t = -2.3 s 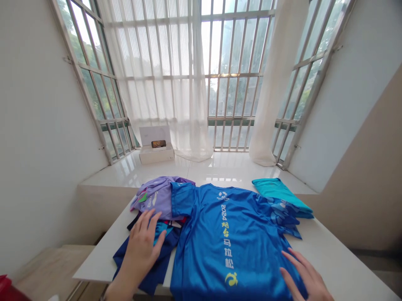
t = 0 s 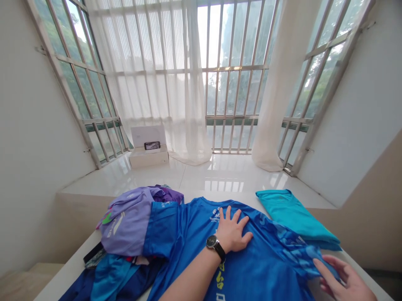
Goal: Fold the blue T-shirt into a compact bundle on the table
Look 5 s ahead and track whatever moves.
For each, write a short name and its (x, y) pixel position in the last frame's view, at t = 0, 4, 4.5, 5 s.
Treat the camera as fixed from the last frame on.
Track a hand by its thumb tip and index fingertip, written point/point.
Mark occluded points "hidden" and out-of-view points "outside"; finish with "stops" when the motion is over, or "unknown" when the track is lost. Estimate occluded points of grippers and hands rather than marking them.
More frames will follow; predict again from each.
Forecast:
blue printed T-shirt: (229, 268) (228, 284) (229, 288) outside
left hand: (255, 234)/(250, 217) (244, 215)/(237, 216) (238, 199)/(236, 201) (222, 238)/(216, 223)

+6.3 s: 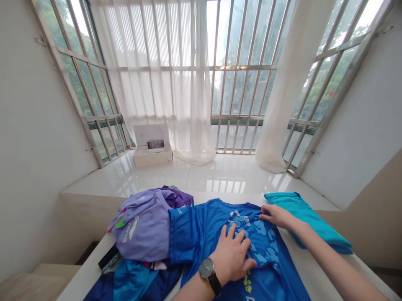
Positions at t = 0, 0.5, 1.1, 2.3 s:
blue printed T-shirt: (245, 272) (243, 271) (240, 269) outside
left hand: (260, 261)/(254, 242) (257, 253)/(247, 244) (233, 239)/(229, 227) (197, 260)/(196, 238)
right hand: (260, 215)/(263, 216) (256, 213)/(261, 214) (252, 216)/(252, 210) (233, 296)/(228, 263)

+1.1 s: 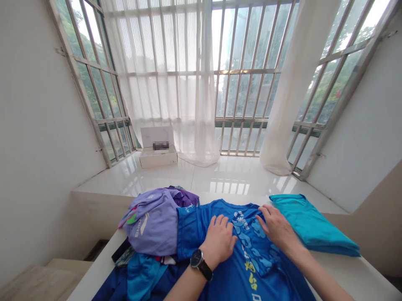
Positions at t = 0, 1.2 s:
blue printed T-shirt: (246, 268) (260, 299)
left hand: (239, 237)/(234, 226) (204, 256)/(203, 236)
right hand: (257, 216)/(257, 211) (239, 290)/(235, 260)

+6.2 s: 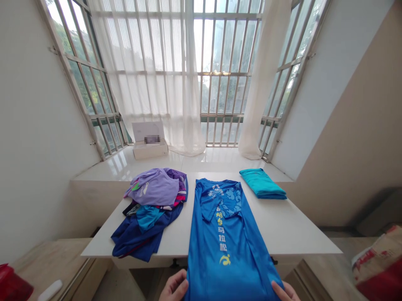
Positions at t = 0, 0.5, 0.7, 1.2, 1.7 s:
blue printed T-shirt: (224, 234) (225, 232) (225, 228) (224, 222) (218, 213)
left hand: (190, 280)/(195, 288) (193, 250)/(195, 249) (206, 217)/(210, 216) (226, 190)/(221, 185) (217, 185)/(212, 179)

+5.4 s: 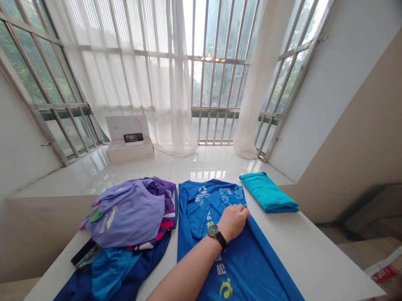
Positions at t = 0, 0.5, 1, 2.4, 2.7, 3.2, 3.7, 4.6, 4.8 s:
left hand: (245, 218)/(248, 219) (245, 219)/(248, 220) (229, 205)/(226, 197) (229, 199)/(223, 184) (228, 193)/(227, 191) (221, 196)/(220, 194) (216, 195)/(215, 189) (261, 296)/(265, 271) (263, 296)/(269, 273)

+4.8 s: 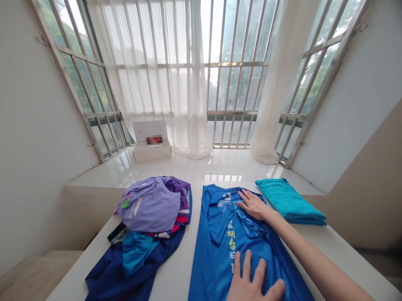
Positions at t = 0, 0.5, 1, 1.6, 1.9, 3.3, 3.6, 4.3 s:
blue printed T-shirt: (236, 249) (239, 248) (238, 245) (240, 249) (238, 249) (238, 254) (238, 253) (235, 264)
left hand: outside/(284, 282) (220, 263)/(217, 237) (215, 198)/(221, 193) (206, 187)/(205, 188) (201, 189)/(200, 189) outside/(194, 293) unknown
right hand: (237, 203)/(238, 192) (226, 202)/(226, 201) (226, 197)/(226, 199) (225, 194)/(226, 195) (221, 200)/(221, 193) (223, 206)/(225, 198) unknown

